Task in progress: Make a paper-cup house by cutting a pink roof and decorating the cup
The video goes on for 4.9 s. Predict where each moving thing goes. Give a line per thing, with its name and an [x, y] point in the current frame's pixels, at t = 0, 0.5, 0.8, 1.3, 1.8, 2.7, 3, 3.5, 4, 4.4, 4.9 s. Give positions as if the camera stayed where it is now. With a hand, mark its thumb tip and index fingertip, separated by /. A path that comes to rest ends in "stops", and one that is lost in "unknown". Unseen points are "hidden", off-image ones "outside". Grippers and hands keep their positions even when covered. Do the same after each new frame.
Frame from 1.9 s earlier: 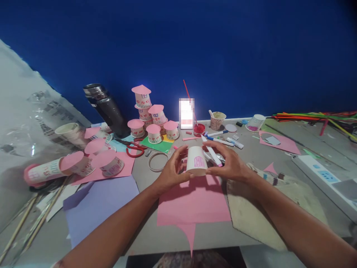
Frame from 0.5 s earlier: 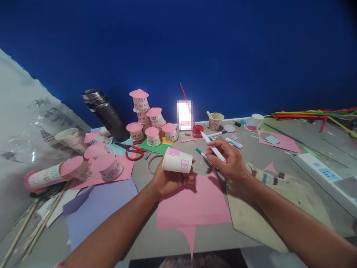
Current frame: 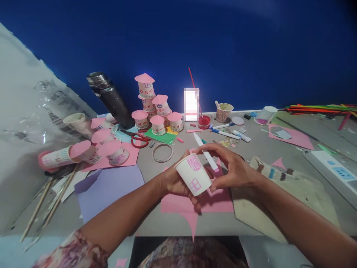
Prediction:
white paper cup with pink drawings: [194, 175] [199, 151] [199, 148] [193, 150] [194, 151] [194, 151] [195, 151] [195, 151] [195, 151] stops
white marker with pink end: [206, 153] [215, 140] [215, 138] [221, 159] [219, 160] [221, 158] [224, 156] [225, 156] [224, 157] [220, 159] [227, 153]
left hand: [192, 151]/[212, 178] [191, 164]/[187, 131] [201, 164]/[194, 137] [192, 163]/[192, 137] [191, 162]/[191, 139] [192, 162]/[192, 140] [193, 163]/[192, 140] stops
right hand: [207, 192]/[197, 151] [207, 165]/[208, 135] [208, 162]/[208, 131] [213, 160]/[206, 159] [212, 159]/[209, 161] [213, 157]/[211, 161] [215, 154]/[214, 159] [217, 154]/[215, 159] [216, 155]/[213, 160] [213, 157]/[210, 163] [219, 152]/[216, 156]

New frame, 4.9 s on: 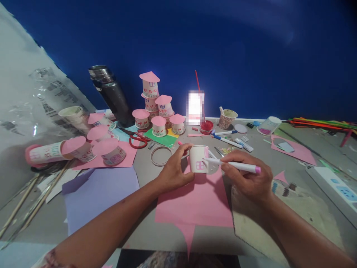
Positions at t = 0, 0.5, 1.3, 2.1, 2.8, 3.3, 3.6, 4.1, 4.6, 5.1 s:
white marker with pink end: [233, 165] [237, 163] [219, 149] [235, 159] [231, 164] [231, 165] [231, 166] [232, 163] [237, 162] [237, 164]
left hand: [194, 172]/[196, 148] [199, 170]/[191, 149] [203, 176]/[194, 152] [198, 172]/[198, 147] stops
right hand: [223, 162]/[220, 166] [228, 159]/[226, 163] [205, 171]/[213, 142] [228, 160]/[223, 159] [223, 165]/[217, 166] [225, 166]/[220, 167] [225, 166]/[220, 168] [225, 163]/[220, 164] [230, 161]/[225, 162] [230, 163]/[227, 167]

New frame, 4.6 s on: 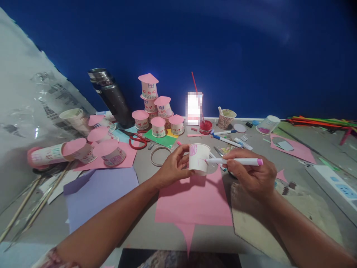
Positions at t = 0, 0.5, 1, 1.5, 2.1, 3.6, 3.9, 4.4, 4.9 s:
white marker with pink end: [235, 161] [235, 163] [235, 165] [230, 168] [237, 162] [232, 166] [230, 168] [230, 170] [232, 167]
right hand: [227, 160]/[223, 161] [228, 162]/[225, 166] [228, 165]/[222, 167] [223, 167]/[218, 172] [229, 160]/[226, 164] [225, 165]/[220, 169] [221, 167]/[217, 171] [221, 170]/[218, 172] [225, 165]/[220, 169]

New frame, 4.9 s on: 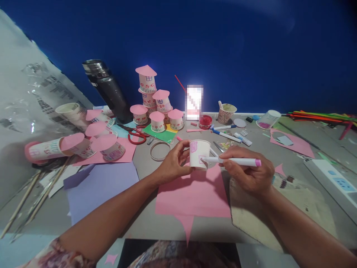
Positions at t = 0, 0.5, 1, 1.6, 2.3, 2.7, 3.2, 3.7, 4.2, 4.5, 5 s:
right hand: [224, 159]/[219, 163] [227, 155]/[224, 162] [230, 154]/[225, 161] [226, 156]/[223, 163] [227, 155]/[222, 162] [226, 159]/[222, 165] [226, 156]/[223, 163] [228, 154]/[224, 162] [226, 157]/[224, 163] stops

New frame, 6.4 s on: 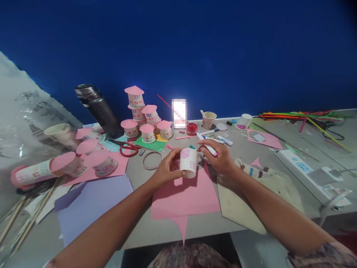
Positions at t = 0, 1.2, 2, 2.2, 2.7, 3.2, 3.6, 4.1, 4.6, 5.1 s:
white paper cup with pink drawings: [189, 162] [179, 181] [186, 158] [186, 164] [185, 166] [186, 168] stops
white marker with pink end: [208, 146] [195, 161] [212, 142] [217, 141] [209, 151] [205, 159] stops
left hand: [189, 174]/[187, 151] [187, 161]/[201, 178] [182, 173]/[183, 150] [184, 178]/[183, 155] [186, 177]/[183, 157] [185, 181]/[185, 157] stops
right hand: [202, 148]/[197, 145] [189, 204]/[182, 161] [205, 149]/[202, 137] [219, 137]/[209, 138] [202, 152]/[201, 153] [198, 159]/[194, 161] [197, 159]/[193, 161] [198, 158]/[195, 161] stops

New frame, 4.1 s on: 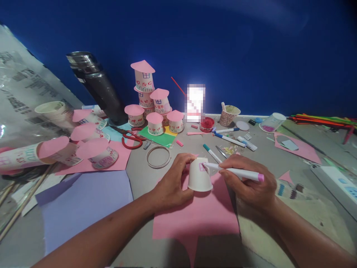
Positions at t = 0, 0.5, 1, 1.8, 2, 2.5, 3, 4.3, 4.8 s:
white paper cup with pink drawings: [200, 175] [200, 175] [200, 176] [200, 175] [200, 176] [200, 175] [198, 170] [189, 158] [184, 156]
white marker with pink end: [234, 171] [234, 171] [234, 172] [238, 169] [235, 171] [237, 169] [240, 156] [240, 120] [225, 136]
left hand: [197, 190]/[200, 161] [195, 189]/[199, 161] [195, 189]/[200, 161] [195, 188]/[200, 161] [194, 188]/[200, 160] [195, 188]/[200, 161] [192, 185]/[193, 157] [194, 172]/[184, 148] [177, 167]/[184, 149]
right hand: [221, 168]/[218, 172] [222, 167]/[219, 171] [221, 168]/[220, 173] [225, 165]/[223, 170] [224, 166]/[221, 171] [226, 165]/[223, 171] [229, 154]/[224, 149] [245, 112]/[233, 120] [221, 133]/[215, 135]

